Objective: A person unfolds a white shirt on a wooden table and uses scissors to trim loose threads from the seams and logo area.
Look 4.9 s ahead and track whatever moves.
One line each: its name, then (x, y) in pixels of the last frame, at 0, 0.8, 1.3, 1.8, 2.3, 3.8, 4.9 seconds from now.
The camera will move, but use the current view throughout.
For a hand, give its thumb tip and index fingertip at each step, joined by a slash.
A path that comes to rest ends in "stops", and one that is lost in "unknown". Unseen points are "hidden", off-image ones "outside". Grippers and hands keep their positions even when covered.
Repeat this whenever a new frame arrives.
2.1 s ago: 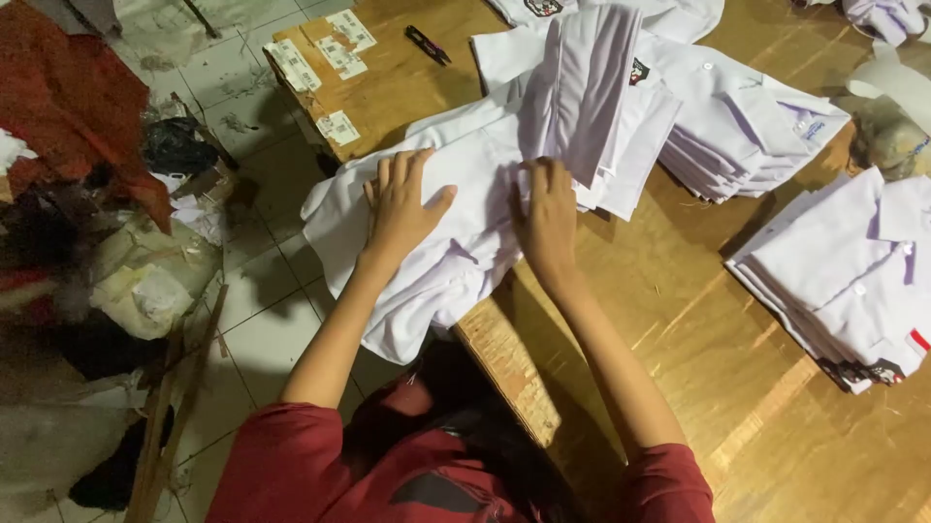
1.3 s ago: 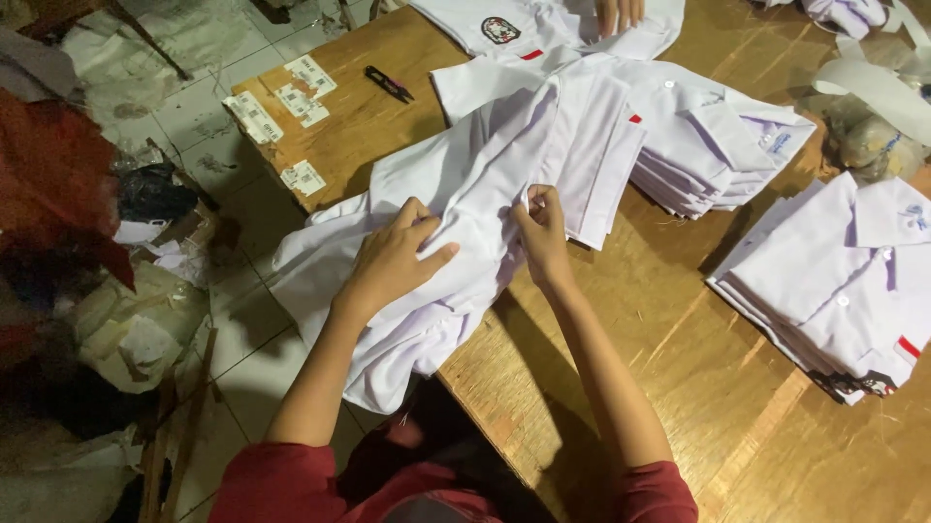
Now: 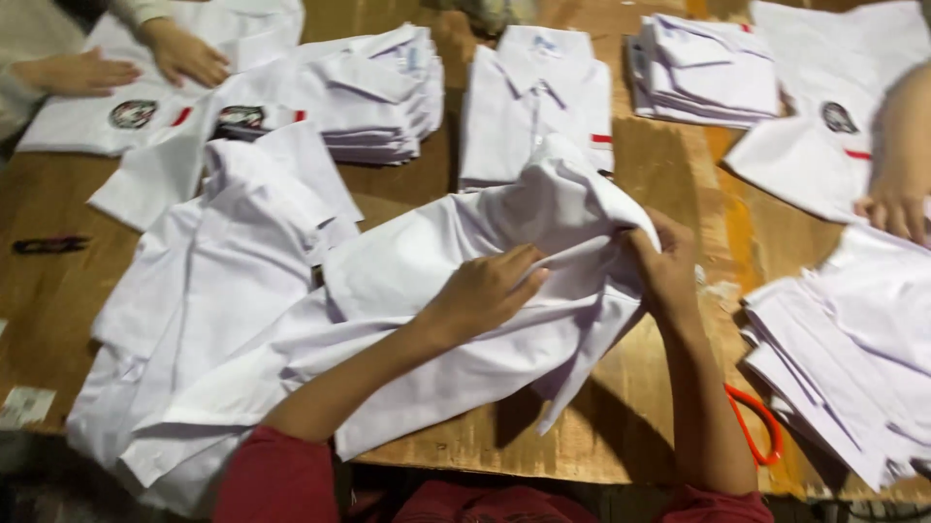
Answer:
white short-sleeved shirt with badge: (451, 298) (514, 335) (564, 354) (557, 353) (530, 356) (527, 346) (539, 341)
left hand: (544, 277)/(547, 263) (535, 341)/(509, 264) (561, 329)/(547, 335) (497, 295)/(496, 286) (522, 300)/(476, 259) (471, 274)/(506, 263) (541, 173)/(529, 170)
right hand: (624, 233)/(617, 232) (623, 295)/(635, 250) (625, 239)/(627, 214) (578, 234)/(584, 199) (516, 230)/(536, 196) (549, 332)/(539, 316) (542, 330)/(529, 340)

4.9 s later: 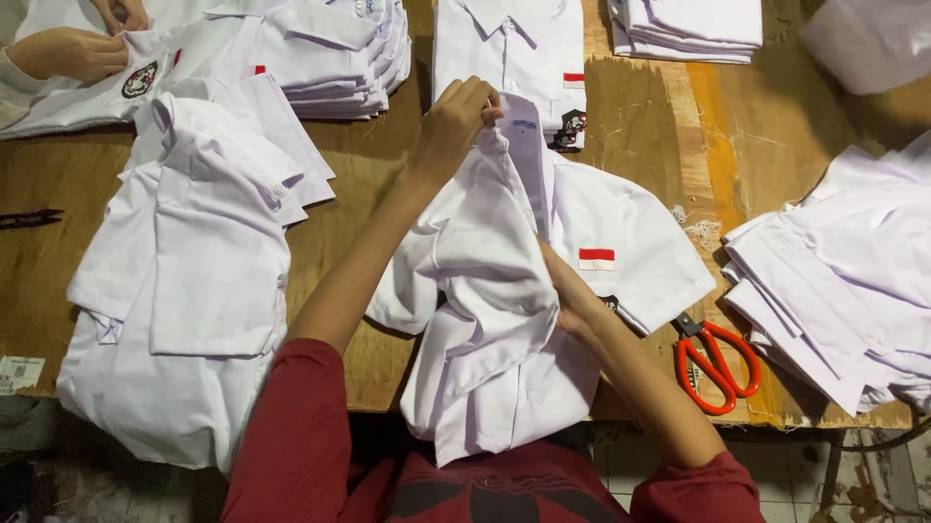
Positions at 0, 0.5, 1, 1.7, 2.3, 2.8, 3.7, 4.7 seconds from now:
white short-sleeved shirt with badge: (509, 283) (514, 279) (516, 284) (497, 283) (490, 294) (503, 303) (497, 289) (503, 292)
left hand: (505, 111)/(492, 108) (463, 99)/(458, 103) (416, 106)/(398, 88) (411, 231)/(378, 245) (439, 281)/(454, 245) (464, 219)/(462, 244) (500, 183)/(478, 150) (496, 181)/(491, 183)
right hand: (511, 272)/(500, 284) (509, 342)/(491, 316) (544, 357)/(540, 351) (613, 283)/(616, 273) (610, 336)/(615, 294) (732, 384)/(696, 342) (564, 190)/(581, 139) (563, 167)/(565, 162)

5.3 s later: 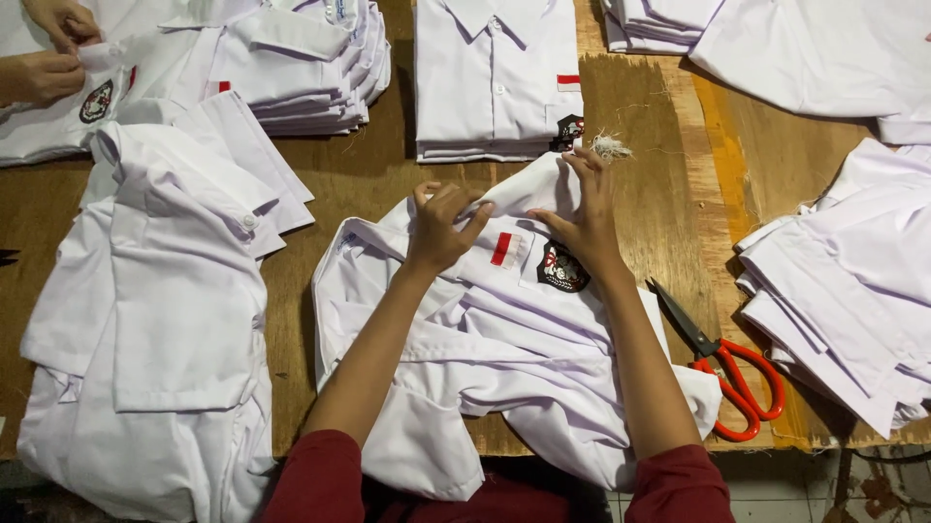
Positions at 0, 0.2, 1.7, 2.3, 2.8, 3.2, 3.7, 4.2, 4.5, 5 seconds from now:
white short-sleeved shirt with badge: (502, 320) (500, 319) (500, 319) (500, 321) (497, 327) (494, 332) stops
left hand: (491, 205)/(485, 201) (494, 210)/(487, 205) (496, 208)/(494, 197) (497, 210)/(492, 205) (507, 224)/(493, 227) (509, 230)/(510, 228) (422, 272)/(436, 243) (422, 270)/(435, 271) stops
right hand: (530, 209)/(560, 158) (551, 189)/(556, 172) (614, 180)/(647, 146) (573, 181)/(570, 172) (617, 180)/(619, 166) (565, 234)/(560, 232) (641, 270)/(639, 279) (587, 247)/(583, 217) (642, 227)/(634, 210) (571, 292)/(567, 277)

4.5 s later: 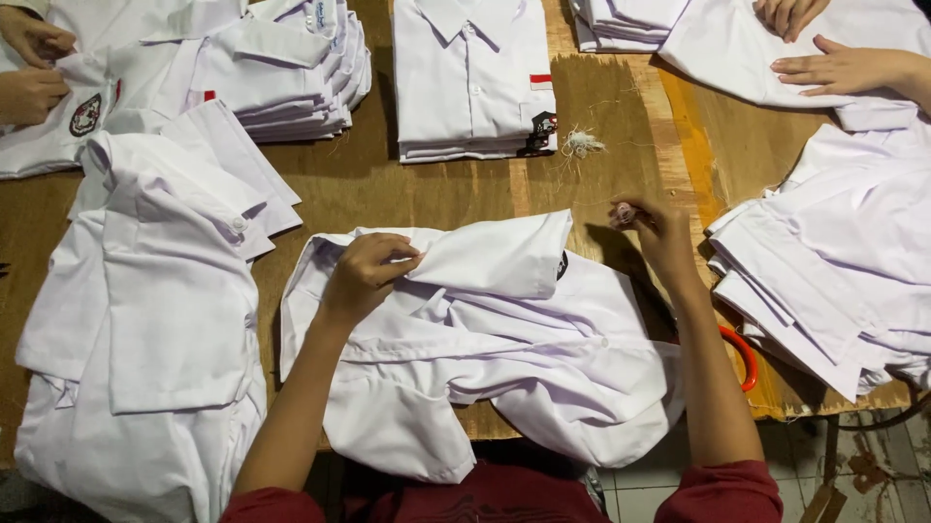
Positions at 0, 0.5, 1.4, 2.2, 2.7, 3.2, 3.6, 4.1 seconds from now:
white short-sleeved shirt with badge: (480, 327) (481, 326) (457, 322) (464, 317) (475, 299) (473, 303) stops
left hand: (409, 263)/(419, 266) (407, 261)/(419, 262) (364, 242)/(360, 211) (384, 265)/(363, 249) (364, 213)/(350, 201) (438, 222)/(448, 215) (470, 267)/(466, 262) (472, 271)/(469, 262)
right hand: (617, 215)/(608, 199) (552, 279)/(547, 265) (535, 278)/(543, 249) (545, 168)/(544, 172) (588, 120)/(583, 122) (533, 203)/(544, 191) (512, 250)/(519, 219) (504, 221)/(508, 228)

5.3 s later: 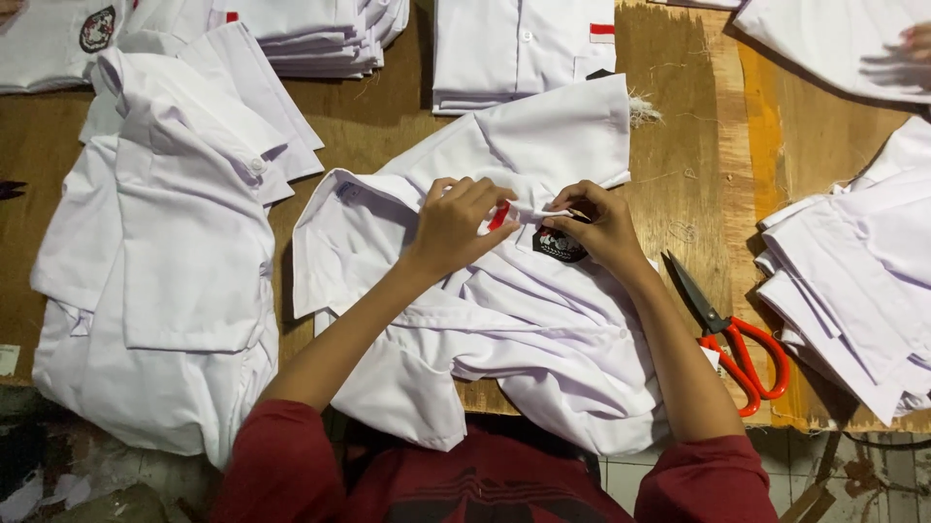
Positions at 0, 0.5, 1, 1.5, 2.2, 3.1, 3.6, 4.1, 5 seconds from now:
white short-sleeved shirt with badge: (487, 283) (491, 281) (492, 280) (504, 278) (512, 276) (484, 279) stops
red-handled scissors: (723, 333) (723, 333) (723, 333) (723, 333) (755, 327) (649, 248) (649, 246) (638, 237) (629, 230)
left hand: (514, 222)/(511, 201) (533, 213)/(530, 211) (534, 210)/(525, 203) (605, 284)/(605, 278) (616, 311)/(619, 303) (534, 203)/(523, 205) (536, 213)/(529, 205) (534, 204)/(526, 205) (528, 196)/(524, 204)
right hand: (541, 225)/(550, 202) (543, 230)/(550, 204) (542, 232)/(546, 203) (701, 308)/(703, 298) (722, 362)/(757, 343) (660, 279)/(679, 241) (650, 283)/(680, 230) (648, 272)/(669, 224) (655, 263)/(663, 220)

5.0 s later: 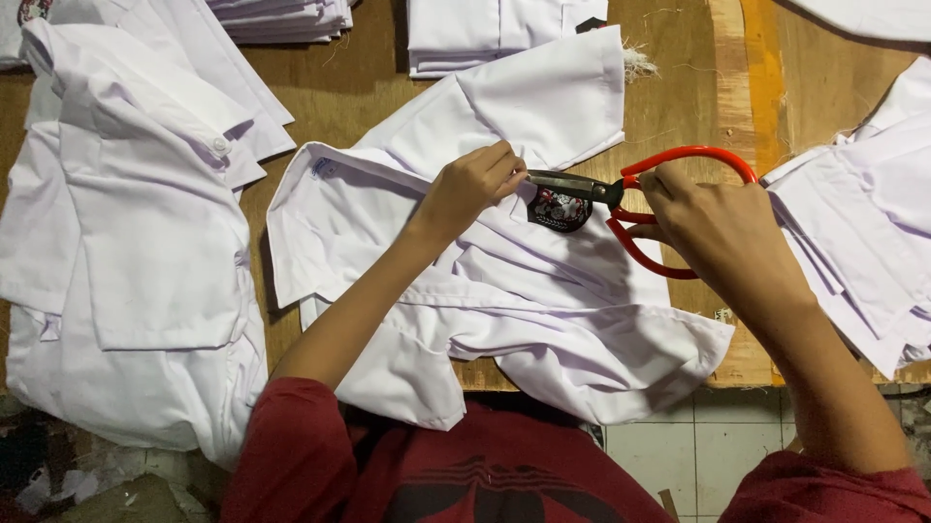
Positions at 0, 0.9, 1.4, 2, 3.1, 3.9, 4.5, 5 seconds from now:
white short-sleeved shirt with badge: (477, 254) (476, 252) (474, 253) (475, 254) (474, 253) (466, 252) (475, 252) (495, 245)
red-handled scissors: (626, 196) (614, 265) (574, 258) (567, 246) (531, 258) (688, 204) (695, 178) (695, 178)
left hand: (515, 164)/(511, 173) (525, 172)/(517, 168) (524, 168)/(518, 166) (521, 171)/(514, 171) (520, 169)/(513, 170) (552, 199)/(537, 202) (493, 236)/(500, 215) (361, 150)/(370, 126)
right hand: (652, 229)/(660, 182) (621, 268)/(613, 313) (590, 262)/(572, 314) (573, 245)/(568, 308) (541, 259)/(529, 293) (683, 221)/(721, 232) (628, 231)/(646, 218) (665, 204)/(698, 203)

